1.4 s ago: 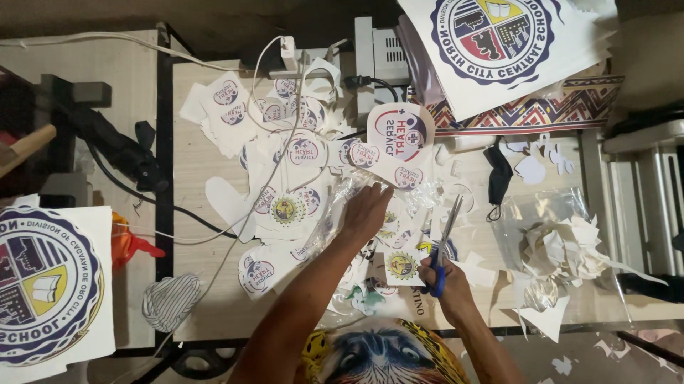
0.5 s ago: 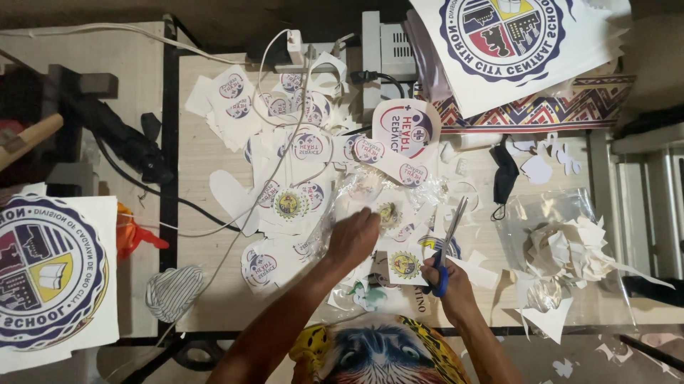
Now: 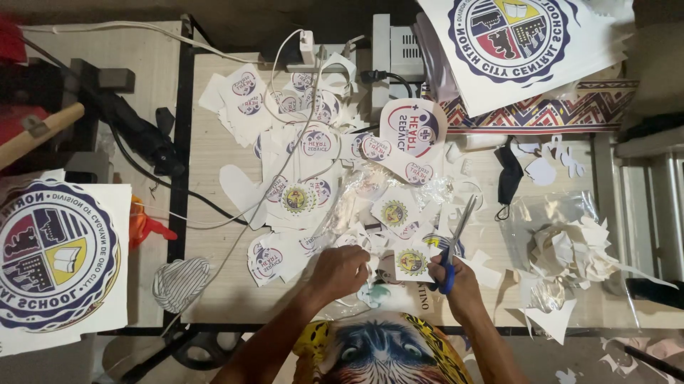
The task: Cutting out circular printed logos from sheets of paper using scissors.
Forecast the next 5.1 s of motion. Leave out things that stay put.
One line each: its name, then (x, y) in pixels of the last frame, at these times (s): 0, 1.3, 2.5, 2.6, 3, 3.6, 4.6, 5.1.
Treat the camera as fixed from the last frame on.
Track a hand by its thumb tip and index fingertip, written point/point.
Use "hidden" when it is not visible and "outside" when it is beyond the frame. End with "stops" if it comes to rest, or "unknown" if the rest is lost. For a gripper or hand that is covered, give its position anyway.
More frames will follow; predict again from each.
blue-handled scissors: (450, 252) (434, 239) (402, 247) (402, 246) (406, 249) (414, 249) (419, 257) (425, 263)
paper with yellow circular logo: (411, 262) (394, 256) (372, 211) (372, 211) (376, 218) (381, 224) (376, 227) (375, 227)
left hand: (362, 266)/(364, 263) (387, 250)/(406, 256) (385, 217)/(387, 222) (383, 217)/(388, 219) (387, 221)/(392, 223) (384, 232)/(391, 225) (384, 238)/(389, 234) (382, 243)/(378, 246)
right hand: (431, 266)/(433, 263) (414, 254)/(417, 243) (388, 283)/(393, 273) (387, 282)/(394, 276) (391, 279)/(396, 280) (399, 287)/(402, 279) (413, 291)/(418, 291) (419, 295)/(425, 297)

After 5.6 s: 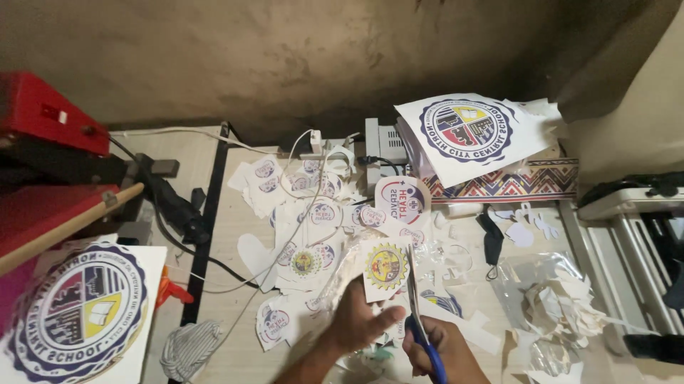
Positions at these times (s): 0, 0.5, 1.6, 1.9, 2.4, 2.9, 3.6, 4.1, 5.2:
blue-handled scissors: (415, 313) (416, 318) (428, 324) (428, 326) (434, 333) (410, 328) (416, 323) (428, 327) (434, 334)
paper with yellow circular logo: (386, 267) (395, 279) (389, 288) (385, 290) (382, 292) (381, 281) (387, 289) (387, 292) (382, 302)
left hand: (400, 309)/(405, 284) (399, 281)/(402, 297) (391, 295)/(391, 308) (390, 297)/(387, 311) (388, 300)/(392, 300) (382, 280)/(393, 278) (392, 290)/(397, 301) (390, 295)/(395, 306) (385, 306)/(385, 321)
right hand: (403, 344)/(409, 347) (403, 353)/(408, 349) (426, 362)/(432, 360) (432, 365)/(434, 365) (436, 372)/(448, 376) (396, 361)/(403, 363) (414, 361)/(416, 360) (424, 362)/(433, 367) (438, 373)/(448, 373)

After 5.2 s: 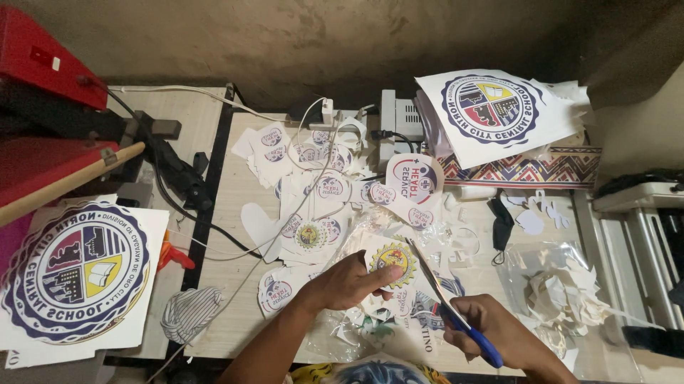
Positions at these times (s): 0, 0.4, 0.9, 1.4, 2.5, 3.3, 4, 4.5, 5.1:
blue-handled scissors: (441, 299) (448, 300) (457, 299) (440, 268) (411, 289) (421, 291) (436, 296) (435, 297) (443, 299)
paper with yellow circular logo: (393, 265) (392, 268) (391, 269) (404, 303) (385, 255) (384, 256) (384, 261) (390, 269) (396, 271)
left hand: (398, 269)/(395, 284) (398, 272)/(395, 285) (396, 273)/(395, 278) (408, 317)/(386, 323) (398, 254)/(395, 245) (397, 257)/(393, 240) (394, 266)/(394, 245) (402, 276)/(404, 260) (408, 280)/(408, 267)
right hand: (443, 337)/(453, 336) (454, 339)/(473, 341) (469, 342)/(471, 340) (417, 300)/(421, 290) (396, 324)/(401, 317) (415, 326)/(418, 325) (436, 330)/(449, 335) (442, 336)/(443, 307) (452, 343)/(456, 338)

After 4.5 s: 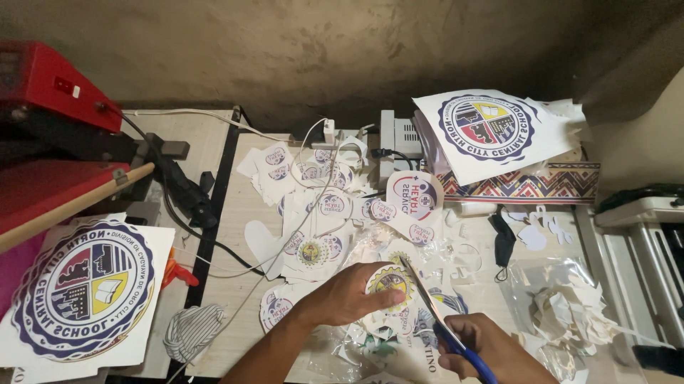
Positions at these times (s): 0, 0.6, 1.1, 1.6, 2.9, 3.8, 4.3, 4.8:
blue-handled scissors: (436, 317) (444, 319) (458, 305) (444, 302) (443, 315) (449, 313) (455, 295) (458, 287)
paper with yellow circular logo: (389, 288) (396, 290) (408, 321) (363, 293) (313, 256) stops
paper with yellow circular logo: (399, 260) (399, 260) (399, 260) (399, 260) (399, 260) (412, 275) (421, 277) (421, 304)
left hand: (400, 295)/(403, 280) (406, 299)/(408, 287) (419, 325)/(418, 310) (352, 288)/(355, 284) (399, 286)/(408, 276) (405, 278)/(401, 278) (411, 288)/(407, 286) (379, 289)/(385, 295)
right hand: (444, 357)/(444, 327) (454, 364)/(458, 359) (441, 339)/(441, 326) (425, 322)/(427, 320) (428, 330)/(429, 332) (432, 329)/(433, 331) (445, 296)/(433, 304) (434, 309)/(436, 308)

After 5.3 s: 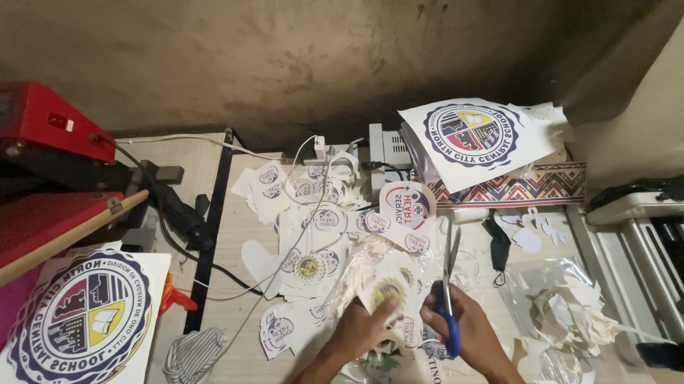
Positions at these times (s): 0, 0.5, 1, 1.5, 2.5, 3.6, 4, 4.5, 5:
blue-handled scissors: (446, 290) (409, 322) (414, 320) (415, 313) (429, 319) (439, 320) (444, 319) (455, 324) (411, 320)
paper with yellow circular logo: (387, 295) (379, 278) (386, 283) (385, 283) (384, 282) (392, 295) (392, 297) (392, 301) (381, 271)
left hand: (400, 305)/(402, 309) (387, 277)/(390, 268) (397, 283)/(399, 286) (396, 282)/(397, 281) (394, 287)/(395, 283) (402, 303)/(402, 292) (403, 304)/(404, 304) (402, 308)/(405, 303) (390, 270)/(398, 271)
right hand: (423, 314)/(429, 305) (396, 366)/(396, 346) (397, 361)/(402, 349) (408, 348)/(407, 343) (430, 360)/(430, 356) (449, 361)/(446, 358) (459, 358)/(450, 333) (475, 365)/(470, 352) (401, 359)/(409, 356)

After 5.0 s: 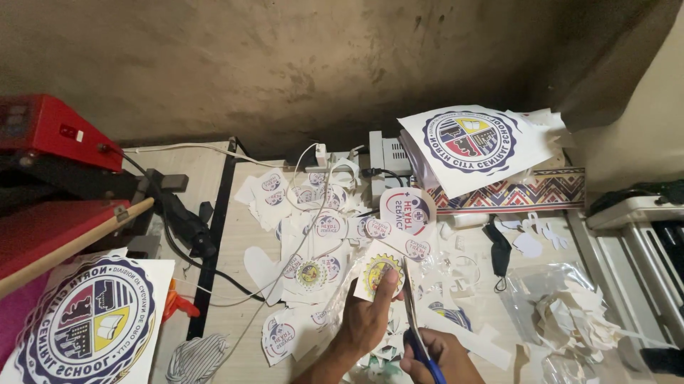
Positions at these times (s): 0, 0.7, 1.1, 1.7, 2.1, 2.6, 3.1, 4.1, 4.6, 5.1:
blue-handled scissors: (413, 325) (423, 322) (428, 325) (438, 329) (443, 331) (411, 327) (415, 317) (432, 324) (440, 328) (449, 332)
paper with yellow circular logo: (382, 275) (391, 288) (389, 294) (387, 296) (386, 298) (377, 274) (392, 289) (388, 291) (387, 295) (389, 300)
left hand: (389, 274)/(398, 275) (398, 291)/(401, 304) (398, 294)/(396, 317) (397, 296)/(400, 297) (398, 300)/(396, 302) (399, 286)/(399, 273) (397, 286)/(401, 308) (395, 292)/(392, 314) (396, 296)/(393, 317) (398, 302)/(395, 318)
right hand: (403, 365)/(411, 361) (422, 366)/(424, 363) (436, 366)/(430, 360) (445, 369)/(446, 367) (451, 370)/(456, 366) (402, 366)/(410, 363) (402, 360)/(405, 352) (433, 361)/(437, 361) (451, 368)/(456, 366) (460, 374)/(468, 366)

